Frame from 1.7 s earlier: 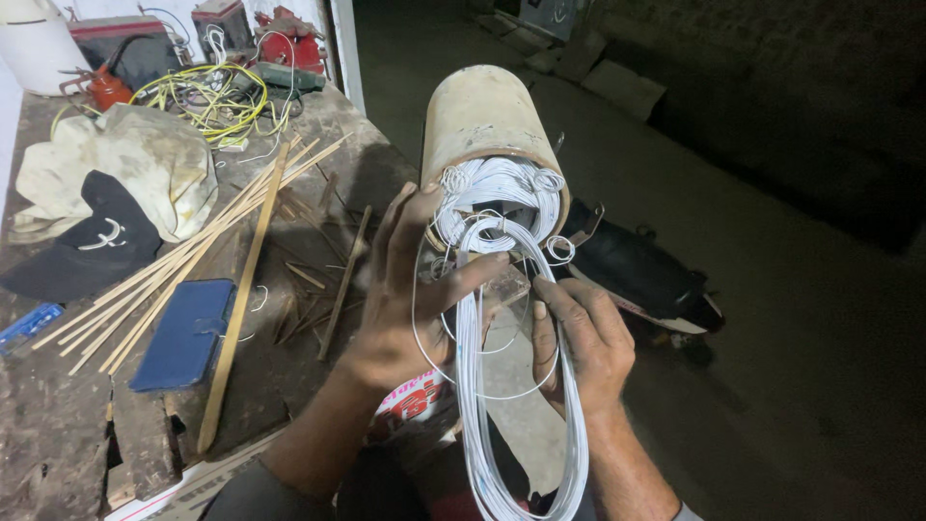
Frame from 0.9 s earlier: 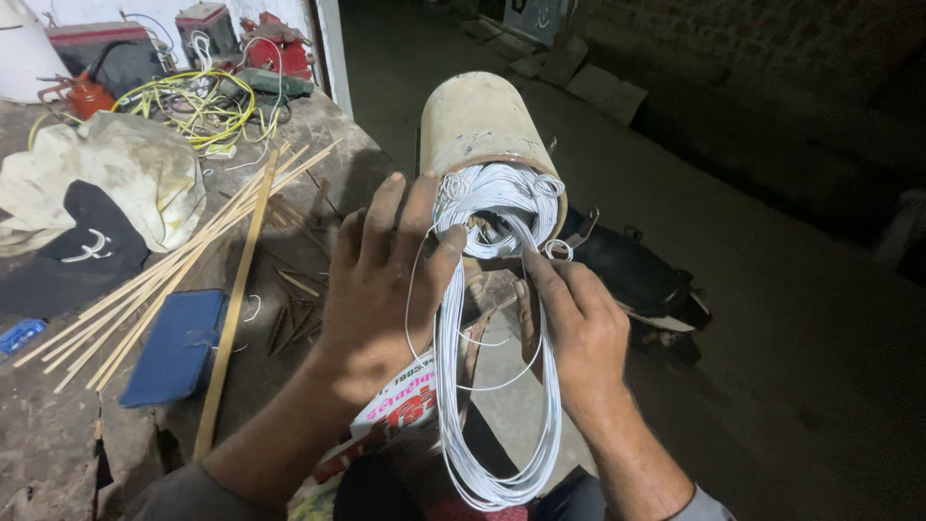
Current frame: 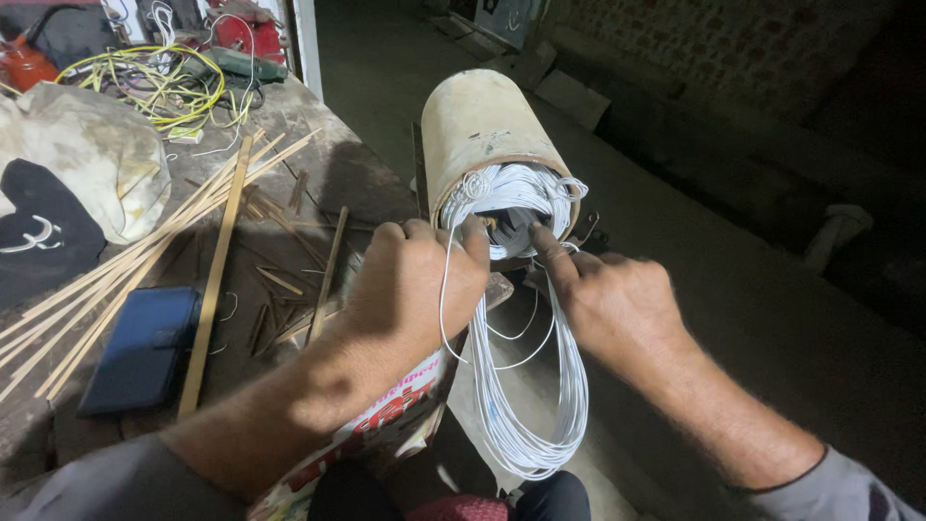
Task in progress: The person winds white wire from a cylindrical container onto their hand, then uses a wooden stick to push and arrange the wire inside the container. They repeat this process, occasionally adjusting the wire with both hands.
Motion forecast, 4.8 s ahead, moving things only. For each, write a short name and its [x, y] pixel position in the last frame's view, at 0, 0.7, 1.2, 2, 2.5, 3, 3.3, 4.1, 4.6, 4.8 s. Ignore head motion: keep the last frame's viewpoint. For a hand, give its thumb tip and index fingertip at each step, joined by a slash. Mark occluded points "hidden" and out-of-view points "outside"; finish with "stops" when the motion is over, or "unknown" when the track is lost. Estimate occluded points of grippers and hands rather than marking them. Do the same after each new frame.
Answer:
coil of white wire: [527, 362] [513, 362] [516, 357] [504, 351] [506, 359] [516, 347] [518, 345] [515, 312] [521, 327] [506, 304]
left hand: [456, 253]/[455, 234] [455, 303]/[461, 227] [456, 267]/[441, 264] [464, 259]/[453, 249] [454, 261]/[445, 247] [479, 256]/[463, 256] [455, 287]/[472, 240] [467, 246]/[468, 222] [441, 275]/[475, 226] [449, 249]/[452, 229]
right hand: [548, 282]/[541, 223] [563, 284]/[543, 225] [554, 267]/[538, 224] [561, 289]/[547, 229] [559, 284]/[543, 232] [559, 295]/[546, 235] [563, 296]/[546, 233] [555, 242]/[554, 213] [566, 269]/[552, 230] [546, 245]/[544, 211]

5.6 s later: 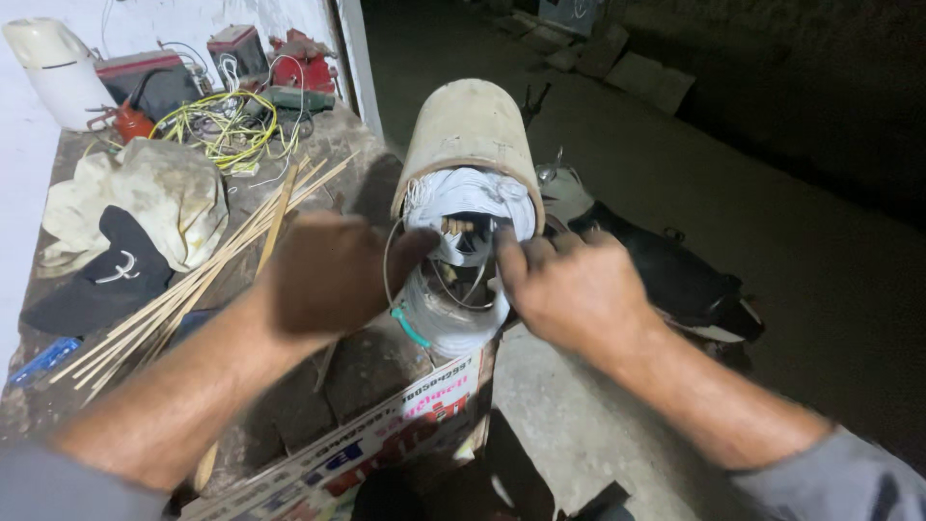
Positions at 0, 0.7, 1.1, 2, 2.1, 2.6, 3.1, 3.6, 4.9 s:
coil of white wire: [453, 308] [450, 319] [458, 304] [504, 304] [507, 303] [511, 279] [520, 288] [512, 267] [467, 254]
left hand: [407, 259]/[406, 252] [436, 259]/[420, 141] [438, 209]/[421, 138] [471, 231]/[466, 142] [471, 228]/[469, 137] [477, 224]/[472, 129] [483, 232]/[481, 128] [477, 199]/[477, 123] [432, 273]/[432, 254]
right hand: [527, 276]/[511, 232] [500, 331]/[485, 302] [493, 308]/[494, 288] [559, 299]/[532, 265] [565, 288]/[538, 258] [562, 257]/[557, 231] [571, 274]/[554, 246] [565, 249]/[560, 228] [502, 265]/[493, 240]

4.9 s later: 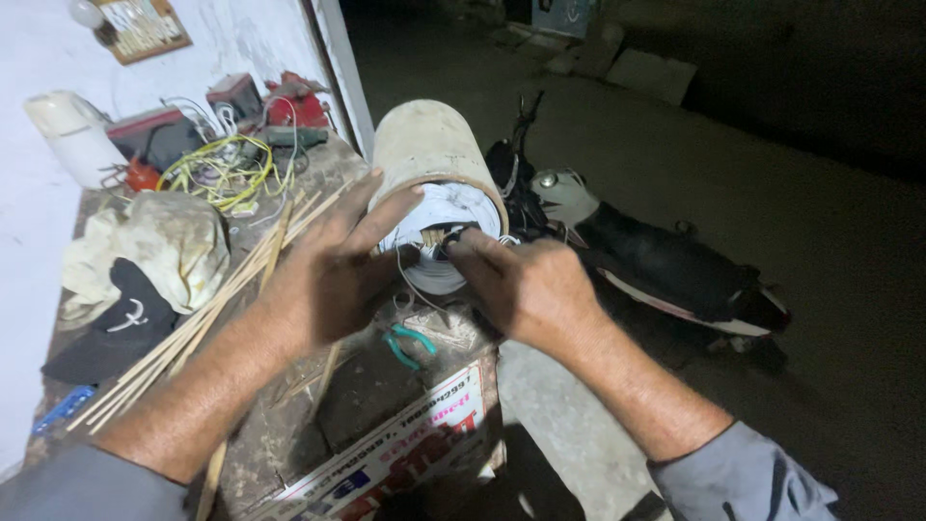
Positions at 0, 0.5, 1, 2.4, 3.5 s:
coil of white wire: [435, 272] [419, 257] [428, 257] [429, 237] [465, 236]
left hand: [402, 294]/[401, 275] [394, 261]/[393, 239] [405, 258]/[412, 195] [443, 150]/[455, 135] [492, 158]/[488, 146]
right hand: [472, 280]/[459, 256] [451, 262]/[447, 239] [459, 264]/[455, 244] [488, 256]/[463, 224] [519, 228]/[506, 211]

